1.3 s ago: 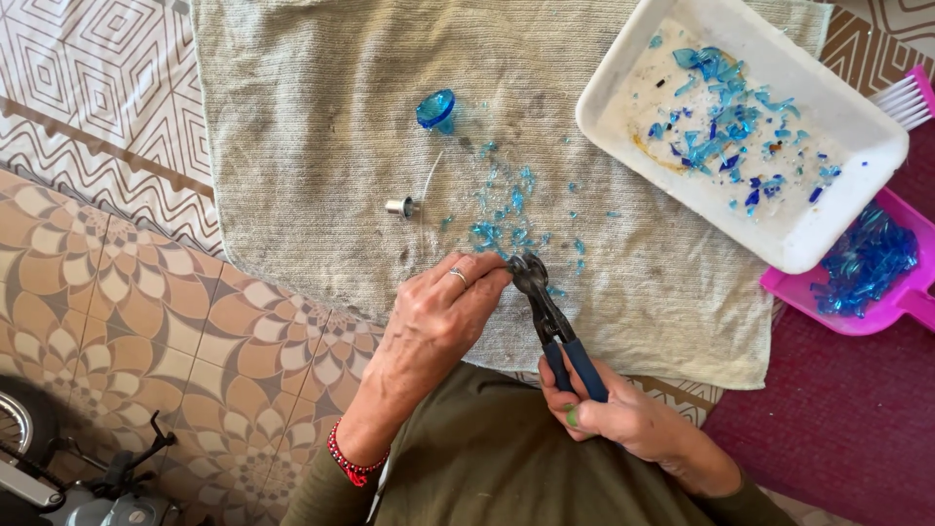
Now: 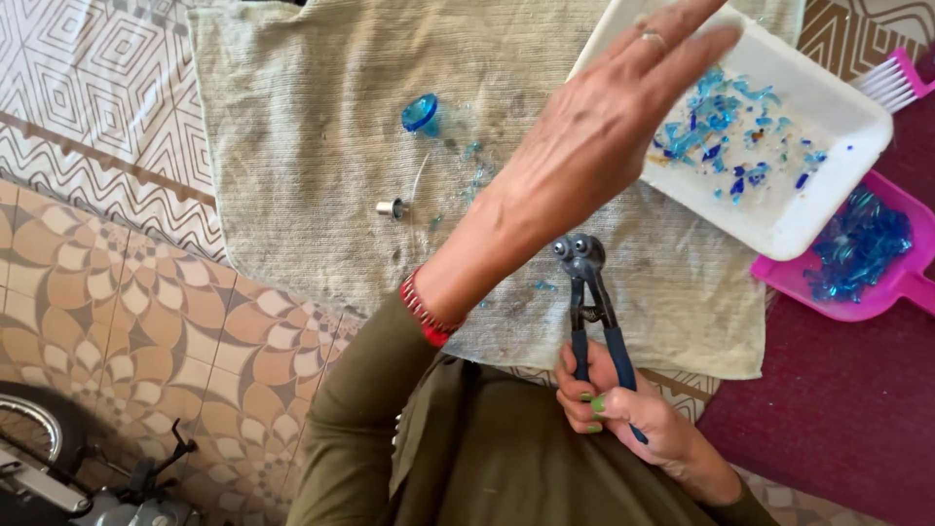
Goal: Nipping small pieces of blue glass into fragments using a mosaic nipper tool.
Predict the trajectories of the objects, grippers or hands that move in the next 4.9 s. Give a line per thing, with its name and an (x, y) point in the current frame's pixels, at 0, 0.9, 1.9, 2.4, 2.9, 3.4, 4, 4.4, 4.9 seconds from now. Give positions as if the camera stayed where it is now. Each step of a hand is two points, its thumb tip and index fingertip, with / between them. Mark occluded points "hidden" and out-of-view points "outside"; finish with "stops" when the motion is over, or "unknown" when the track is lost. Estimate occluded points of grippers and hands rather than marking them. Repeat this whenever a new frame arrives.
mosaic nipper with blue handles: (592, 311) (586, 301) (587, 303) (585, 304) (580, 309) (581, 310) (584, 308) (584, 309) (567, 313)
round blue glass piece: (421, 115) (421, 115) (421, 115) (421, 115) (421, 115) (452, 129) (466, 174) (472, 179) (508, 222)
left hand: (626, 92)/(730, 29) (461, 275)/(479, 278) (475, 259)/(474, 256) (473, 268)/(470, 233) (420, 159)/(411, 145) (448, 147)/(449, 143) (474, 194)/(455, 152) (476, 195)/(475, 140) (506, 249)/(462, 166)
right hand: (596, 407)/(572, 377) (588, 397)/(566, 366) (590, 396)/(566, 366) (588, 397)/(563, 367) (585, 402)/(562, 371) (585, 407)/(560, 372) (590, 406)/(563, 372) (591, 404)/(563, 371) (578, 418)/(539, 377)

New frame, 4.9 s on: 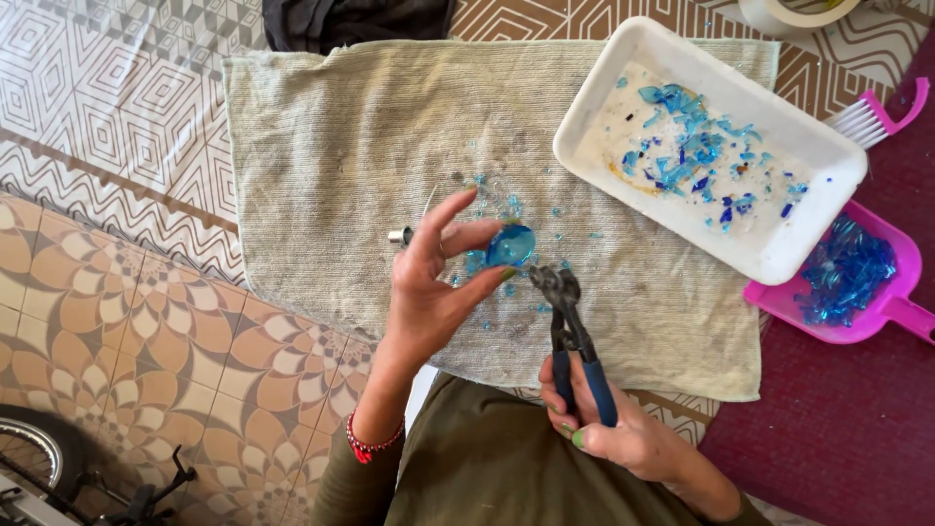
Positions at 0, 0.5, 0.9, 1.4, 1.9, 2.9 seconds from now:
mosaic nipper with blue handles: (568, 333) (554, 333) (553, 330) (557, 332) (542, 334) (556, 331)
round blue glass piece: (511, 247) (522, 268) (521, 269) (538, 266) (517, 268) (535, 258)
left hand: (510, 272)/(469, 196) (517, 286)/(507, 224) (518, 289)/(512, 227) (439, 257)/(499, 206) (495, 223)/(543, 235) (513, 252)/(526, 239)
right hand: (580, 434)/(542, 395) (580, 434)/(531, 376) (584, 431)/(548, 397) (554, 417)/(534, 386) (529, 398)/(526, 394) (576, 410)/(555, 406)

